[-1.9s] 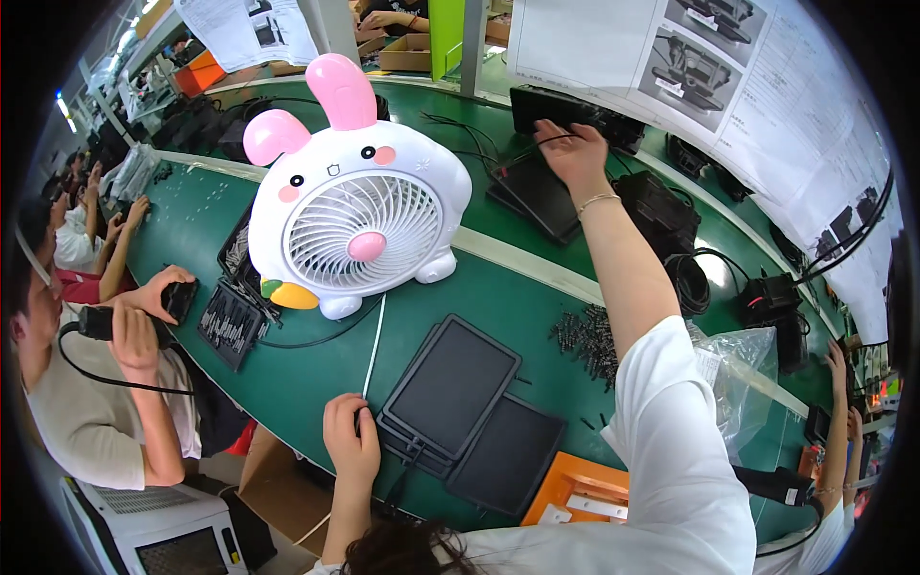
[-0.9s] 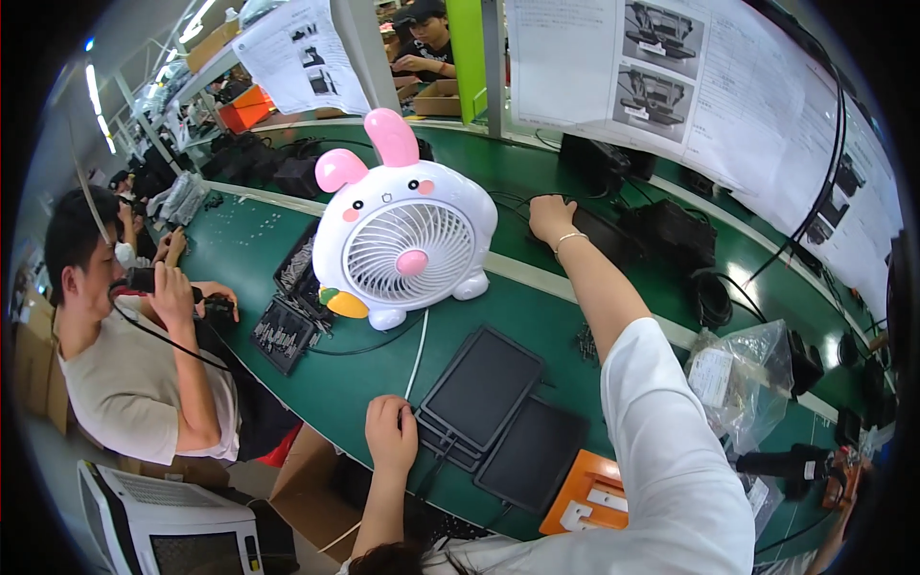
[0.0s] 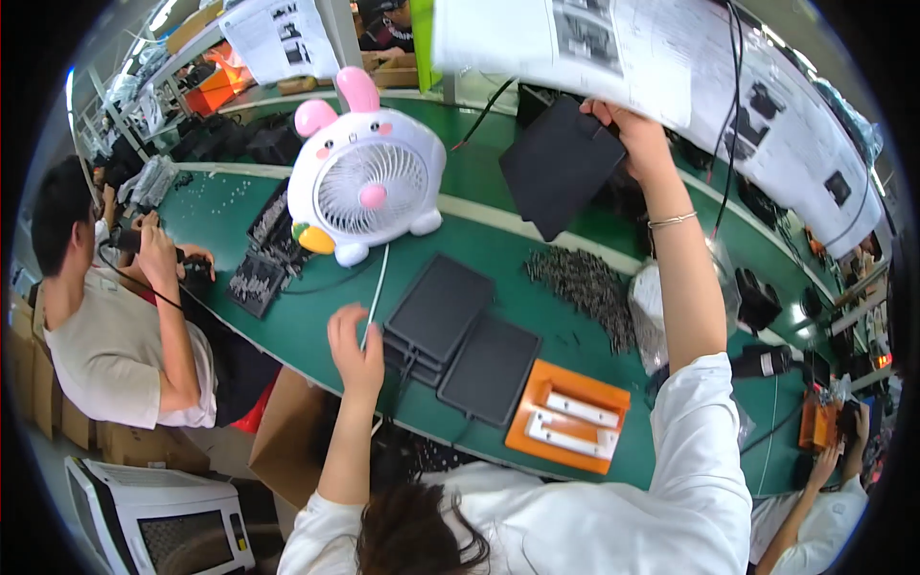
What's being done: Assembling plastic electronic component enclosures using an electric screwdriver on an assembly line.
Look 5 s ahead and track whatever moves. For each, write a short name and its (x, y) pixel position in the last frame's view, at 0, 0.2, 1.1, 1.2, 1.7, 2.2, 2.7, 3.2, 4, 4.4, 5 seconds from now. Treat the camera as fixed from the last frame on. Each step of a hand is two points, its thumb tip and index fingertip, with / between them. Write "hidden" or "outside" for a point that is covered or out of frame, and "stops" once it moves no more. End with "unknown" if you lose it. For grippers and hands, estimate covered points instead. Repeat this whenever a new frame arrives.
stack of black panels with cables: (561, 165) (514, 303) (506, 360) (516, 360) (518, 350) (535, 327) (530, 333) stops
black plastic enclosure shell: hidden hidden hidden hidden hidden hidden hidden hidden (366, 404) (353, 409) (284, 446)
black plastic enclosure shell: hidden hidden hidden hidden hidden hidden hidden hidden hidden (368, 416) (313, 467)
left hand: (377, 326)/(370, 313) (498, 329)/(454, 238) (490, 383)/(489, 339) (495, 373)/(493, 333) (485, 352)/(493, 321) (358, 442)/(357, 438) (331, 470)/(327, 465) (376, 431)/(372, 422) (390, 419)/(386, 416) (368, 418)/(369, 418) (285, 498)/(285, 490)
right hand: (603, 97)/(596, 108) (548, 225)/(536, 213) (517, 381)/(542, 351) (522, 380)/(550, 352) (527, 373)/(549, 346) (535, 403)/(531, 368) (396, 362)/(388, 349) (408, 391)/(376, 350) (420, 401)/(396, 356) (421, 392)/(393, 352) (354, 425)/(314, 389)

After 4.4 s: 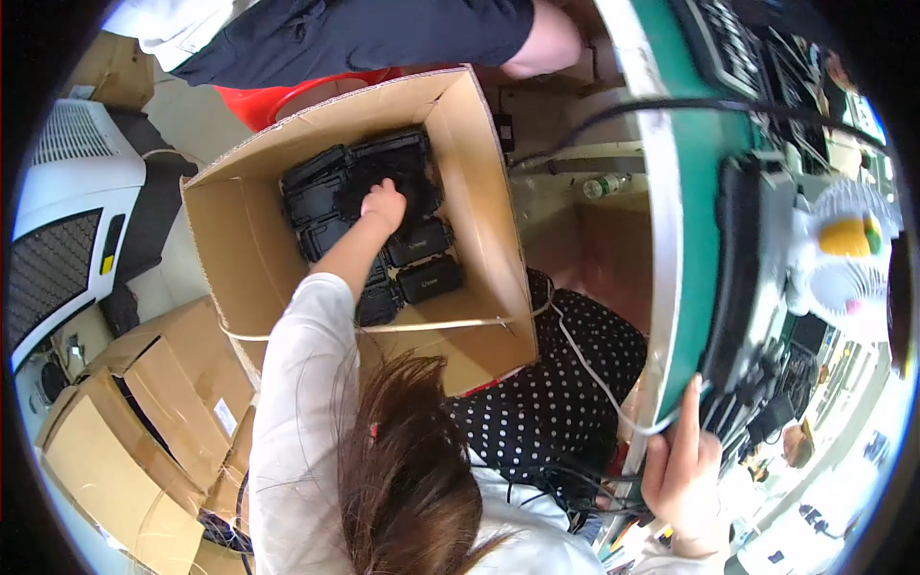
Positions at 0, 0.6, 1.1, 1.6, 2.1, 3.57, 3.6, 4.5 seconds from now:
black plastic enclosure shell: (385, 184) (406, 356) (648, 357) (754, 271) (719, 403) (735, 400) (734, 400) (772, 215)
black plastic enclosure shell: (391, 204) (438, 457) (617, 560) hidden hidden hidden hidden (646, 398)
black plastic enclosure shell: (374, 302) (374, 302) (374, 302) (374, 302) (360, 300) (352, 278) (353, 274) (413, 508)
left hand: (390, 209)/(388, 205) (319, 504)/(333, 496) outside (342, 340)/(333, 336) (374, 312)/(368, 305) (373, 307)/(367, 303) (372, 304)/(366, 300) (346, 518)/(355, 505)
right hand: (661, 442)/(695, 380) (634, 487)/(704, 446) (669, 523)/(698, 532) (799, 305)/(815, 286) (658, 503)/(685, 473) (687, 474)/(700, 440) (688, 477)/(702, 440) (615, 445)/(634, 445)

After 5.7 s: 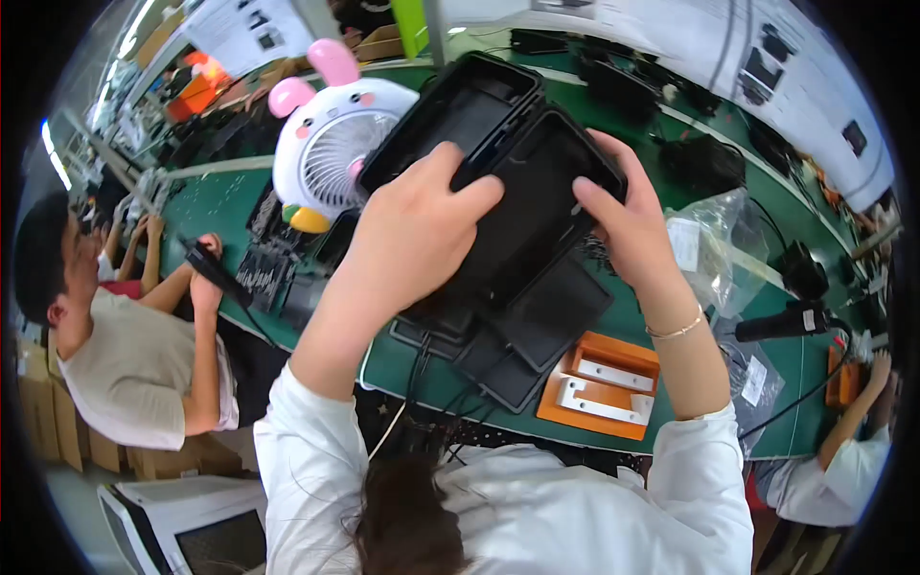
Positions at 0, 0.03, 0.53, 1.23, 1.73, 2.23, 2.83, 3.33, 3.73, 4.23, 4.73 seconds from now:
black plastic enclosure shell: (535, 208) (547, 204) (684, 295) (657, 387) (471, 391) (393, 395) (393, 384) (389, 388) (400, 376) (408, 378) (393, 376)
black plastic enclosure shell: (453, 125) (475, 122) (528, 146) (505, 179) (505, 179) (505, 185) (507, 176) (652, 258) (699, 314) (740, 245) (512, 170)
left hand: (459, 212)/(488, 194) (478, 196)/(506, 168) (506, 165)/(518, 143) (536, 263)/(539, 238) (446, 409)/(444, 387) (392, 406)/(388, 383) (389, 402)/(380, 371) (384, 410)/(375, 379) (398, 406)/(391, 373) (405, 406)/(397, 372) (395, 411)/(380, 377)
right hand: (586, 186)/(580, 143) (597, 186)/(592, 148) (732, 291)/(743, 268) (702, 381)/(719, 365) (617, 307)/(605, 269) (536, 206)/(525, 196) (551, 199)/(535, 190) (706, 272)/(689, 259) (723, 341)/(714, 324) (768, 286)/(760, 268) (527, 189)/(524, 176)

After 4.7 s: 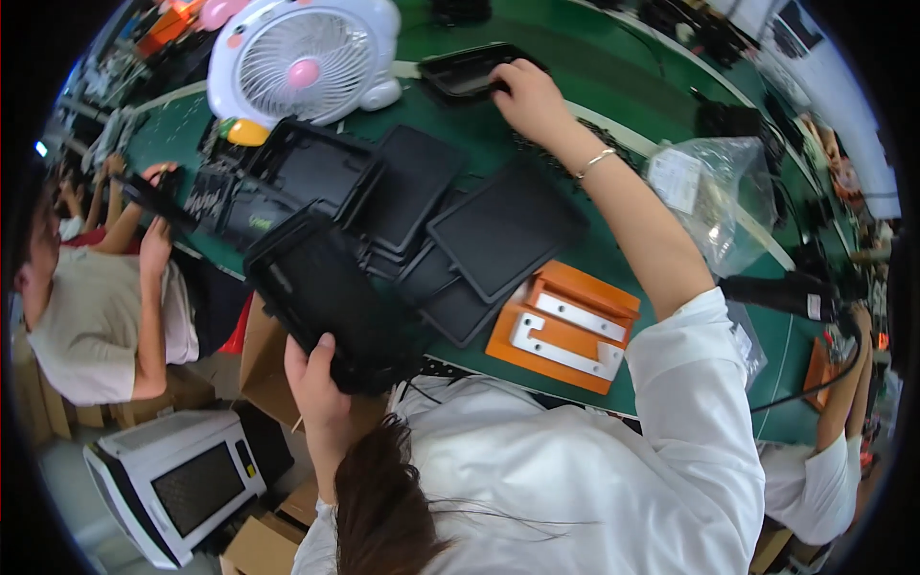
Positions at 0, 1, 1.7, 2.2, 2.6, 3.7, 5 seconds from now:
black plastic enclosure shell: (328, 299) (313, 289) (367, 297) (610, 374) (600, 389) (604, 371) (614, 366)
single black panel with cable: hidden (694, 262) (623, 309) (623, 309) (623, 309) (623, 309) (627, 316)
black electric screwdriver: (779, 296) (779, 296) (779, 296) (779, 296) (779, 296) (779, 296) (837, 337)
left hand: (325, 339)/(313, 300) (309, 339)/(287, 294) (399, 322)/(418, 296) (507, 367)/(525, 343) (562, 288)/(580, 250) (589, 199)/(588, 195) (621, 335)/(648, 294)
right hand: (495, 94)/(493, 80) (728, 296)/(729, 267) (554, 423)/(624, 355) (714, 362)/(751, 334) (631, 413)/(640, 387) (658, 436)/(695, 380) (883, 382)/(885, 313)

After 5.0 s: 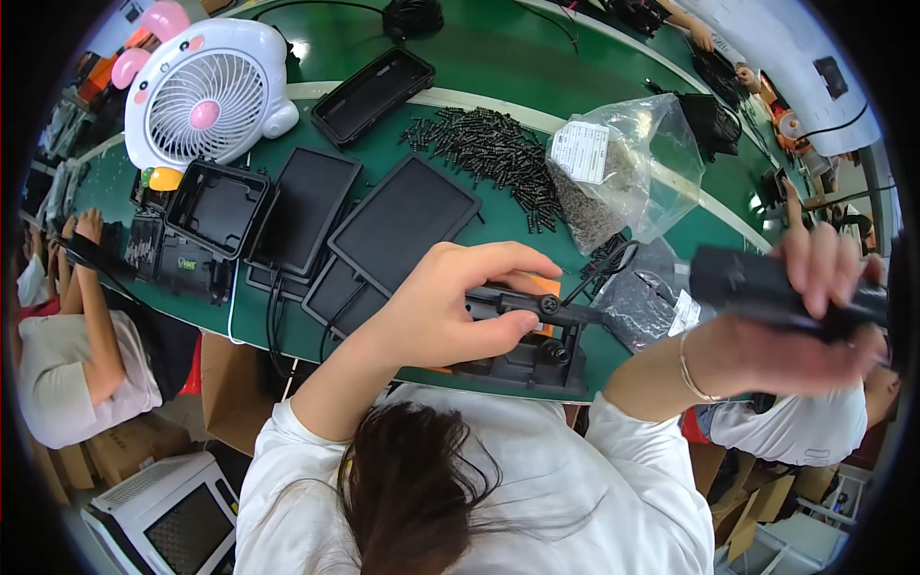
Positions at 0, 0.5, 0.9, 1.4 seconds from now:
black plastic enclosure shell: (525, 359) (534, 360) (532, 357) (549, 346)
single black panel with cable: (525, 305) (529, 309) (532, 298) (543, 288)
black electric screwdriver: (783, 292) (725, 287) (701, 299) (792, 248)
left hand: (524, 325)/(549, 277) (537, 327)/(547, 286) (539, 313)/(548, 276) (547, 309)/(556, 277)
right hand: (858, 333)/(847, 252) (851, 436)/(848, 187) (822, 429)/(810, 129) (827, 326)/(779, 156)

